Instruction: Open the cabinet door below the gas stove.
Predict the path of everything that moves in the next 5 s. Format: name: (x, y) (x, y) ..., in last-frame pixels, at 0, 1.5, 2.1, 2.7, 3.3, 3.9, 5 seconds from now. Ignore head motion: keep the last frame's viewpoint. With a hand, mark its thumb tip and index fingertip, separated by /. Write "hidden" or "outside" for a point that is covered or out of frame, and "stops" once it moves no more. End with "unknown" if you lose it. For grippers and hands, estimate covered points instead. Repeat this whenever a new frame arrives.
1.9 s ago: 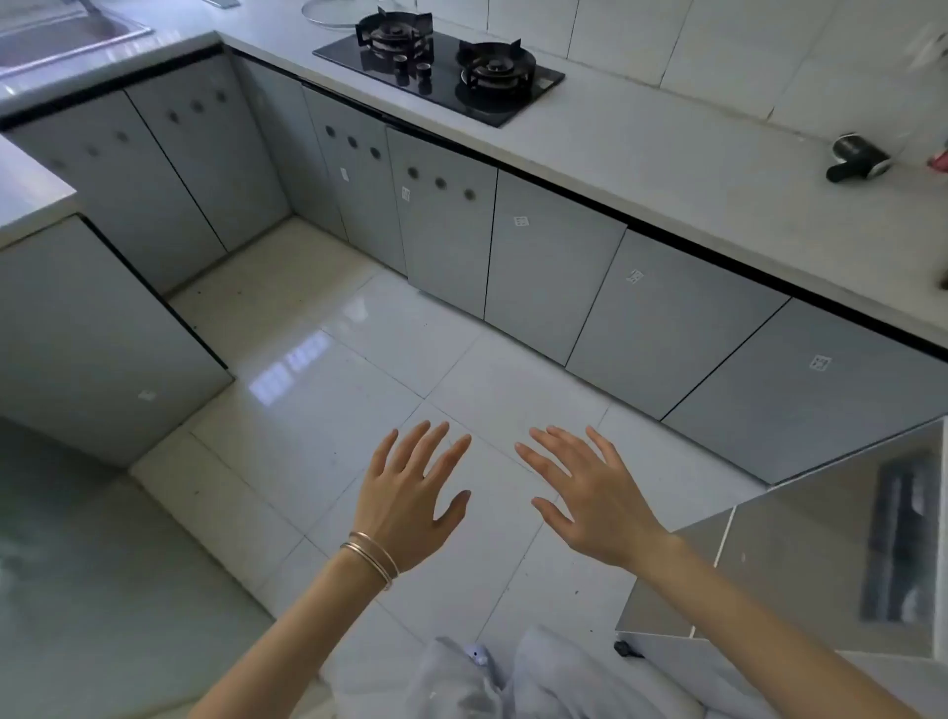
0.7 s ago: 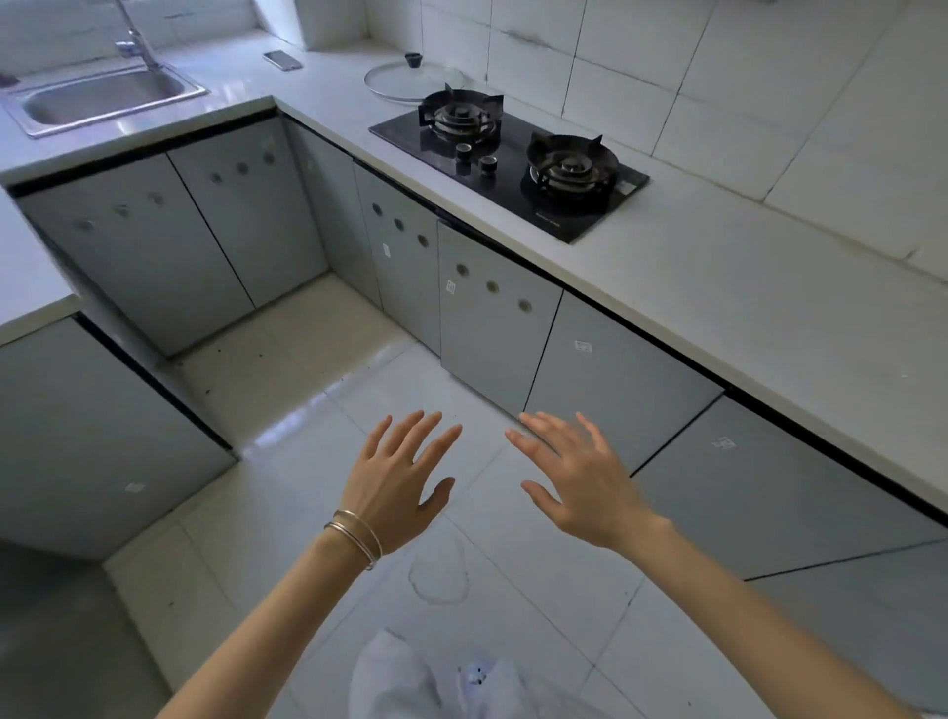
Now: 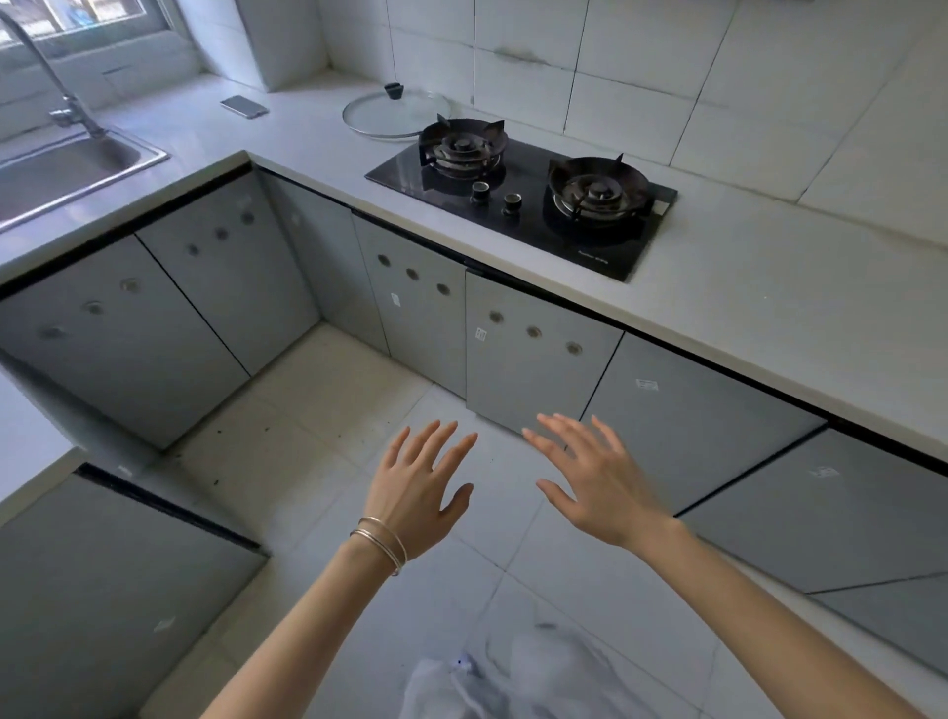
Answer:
gray cabinet door with black trim: (530, 363) (530, 363) (530, 363) (530, 363) (511, 354) (487, 371) (479, 377)
left hand: (469, 484)/(468, 441) (404, 256)/(419, 243) (432, 261)/(451, 243) (455, 266)/(461, 235) (450, 266)/(456, 237) (447, 266)/(454, 237) (483, 281)/(495, 256)
right hand: (542, 480)/(532, 434) (455, 265)/(464, 253) (455, 274)/(470, 259) (458, 278)/(472, 257) (445, 282)/(457, 271) (432, 304)/(441, 307) (440, 322)/(450, 321)

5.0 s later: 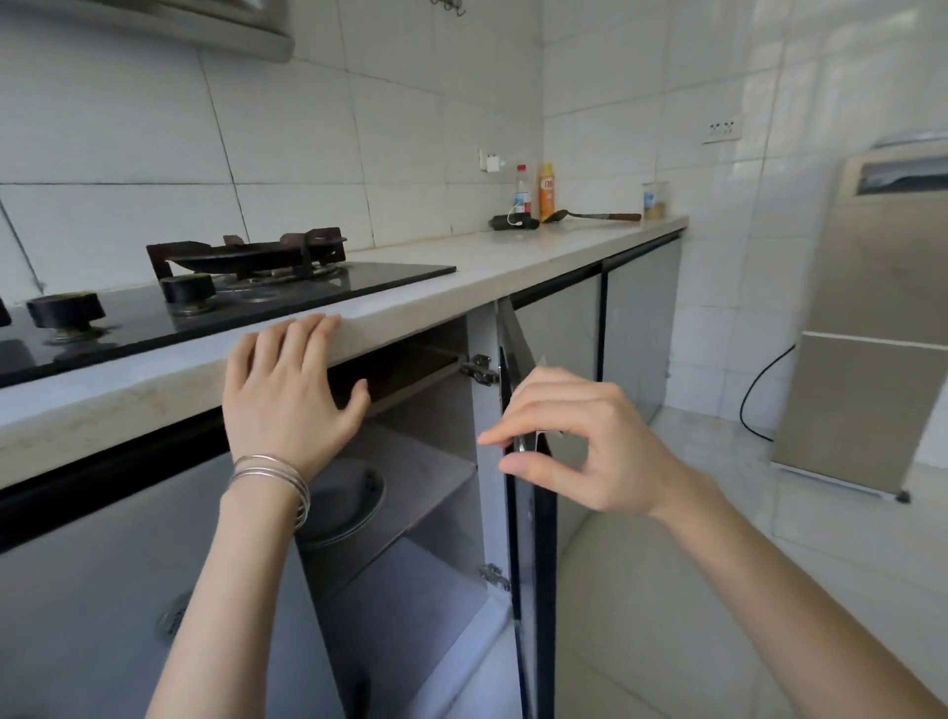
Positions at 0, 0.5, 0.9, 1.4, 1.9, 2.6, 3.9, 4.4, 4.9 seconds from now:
gray cabinet door with black trim: (533, 541) (595, 531) (619, 521) (626, 469) stops
gray cabinet door with black trim: (133, 615) (133, 615) (133, 615) (133, 615) (133, 615) (133, 615) outside outside hidden
left hand: (361, 379)/(327, 322) (373, 376)/(326, 322) (370, 376)/(325, 320) (363, 389)/(326, 324) (279, 417)/(233, 334) (238, 486)/(218, 408) (275, 426)/(214, 446) outside unknown
right hand: (494, 446)/(485, 433) (658, 406)/(633, 394) (715, 374)/(696, 351) (553, 376)/(537, 335) (319, 375)/(303, 303) (307, 361)/(296, 321) (321, 378)/(256, 330) (291, 554)/(114, 477) unknown

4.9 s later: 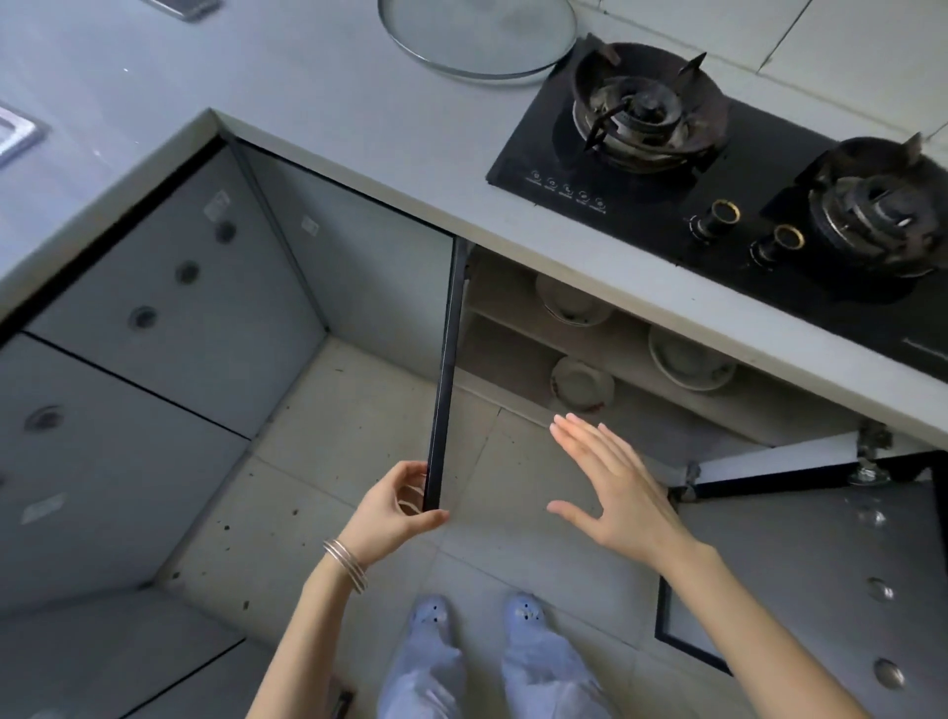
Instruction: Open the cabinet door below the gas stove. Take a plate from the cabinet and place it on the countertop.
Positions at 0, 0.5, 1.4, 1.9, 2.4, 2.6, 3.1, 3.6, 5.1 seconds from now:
gray cabinet door with black trim: (444, 378) (404, 388) (420, 364) stops
scalloped white plate with blue flowers: (575, 297) (575, 297) (575, 297) (575, 297) (575, 297) (575, 297) (575, 297) (576, 304) (573, 344)
left hand: (449, 516)/(435, 473) (373, 505)/(363, 451) (635, 442)/(623, 403) (642, 383)/(628, 354) (569, 358)/(565, 335) (559, 348)/(556, 323) (543, 332)/(544, 307) (555, 321)/(548, 310) (556, 340)/(545, 310)
right hand: (545, 497)/(551, 420) (511, 504)/(521, 420) (735, 488)/(741, 421) (689, 411)/(692, 374) (610, 375)/(622, 351) (600, 361)/(612, 337) (592, 340)/(604, 312) (584, 324)/(585, 314) (594, 350)/(606, 329)

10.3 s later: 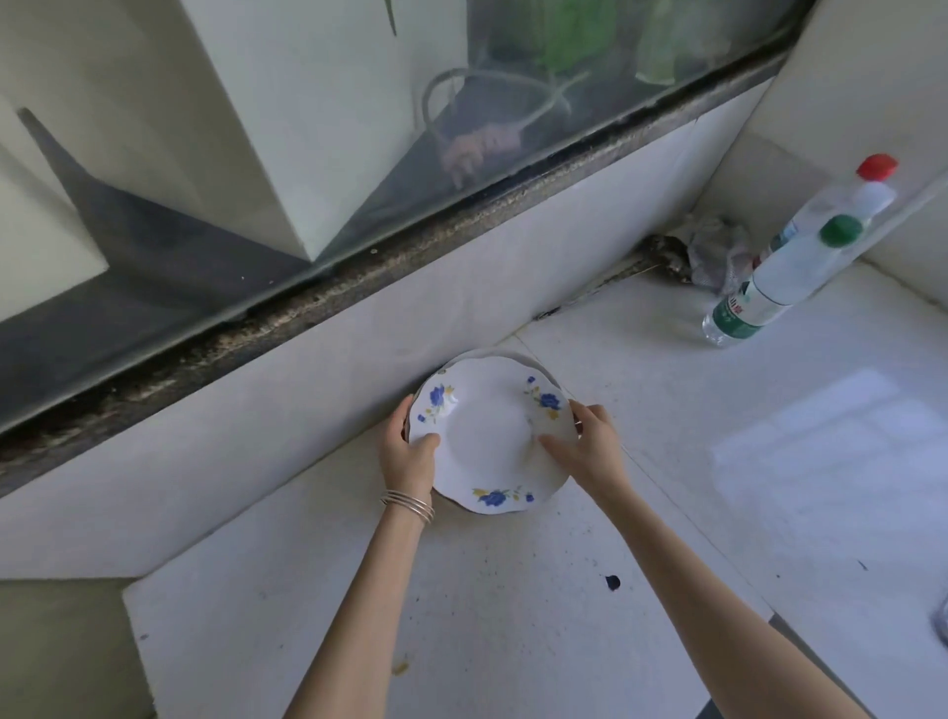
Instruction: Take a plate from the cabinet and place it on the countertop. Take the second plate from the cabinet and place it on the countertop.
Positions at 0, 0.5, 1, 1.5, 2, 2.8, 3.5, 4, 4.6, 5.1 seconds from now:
left hand: (436, 443)/(435, 397) (439, 435)/(442, 393) (593, 481)/(584, 428) outside unknown
right hand: (545, 435)/(555, 406) (540, 418)/(565, 385) (735, 518)/(768, 466) outside unknown

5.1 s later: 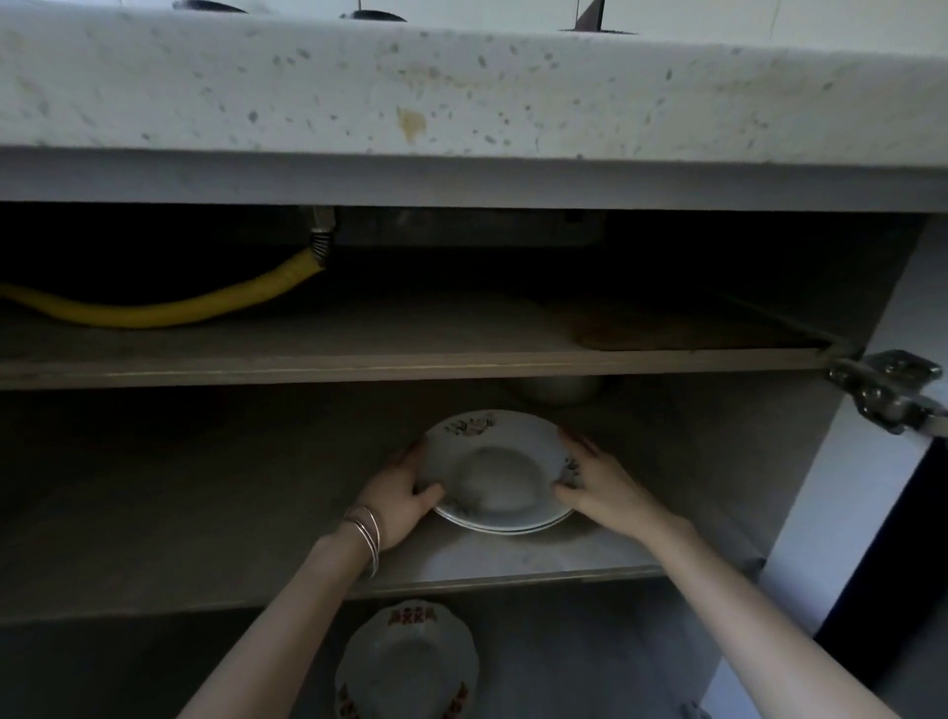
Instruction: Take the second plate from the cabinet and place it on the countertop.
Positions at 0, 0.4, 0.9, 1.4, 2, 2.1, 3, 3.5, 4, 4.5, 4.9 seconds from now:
round white plate with pink flowers: (498, 470) (509, 525) (514, 561) (505, 614) hidden hidden hidden hidden hidden hidden hidden
left hand: (448, 479)/(428, 432) (454, 538)/(436, 475) (448, 560)/(417, 491) (427, 621)/(389, 526) unknown
right hand: (546, 483)/(553, 421) (570, 527)/(585, 464) (577, 568)/(589, 505) (599, 642)/(616, 559) unknown

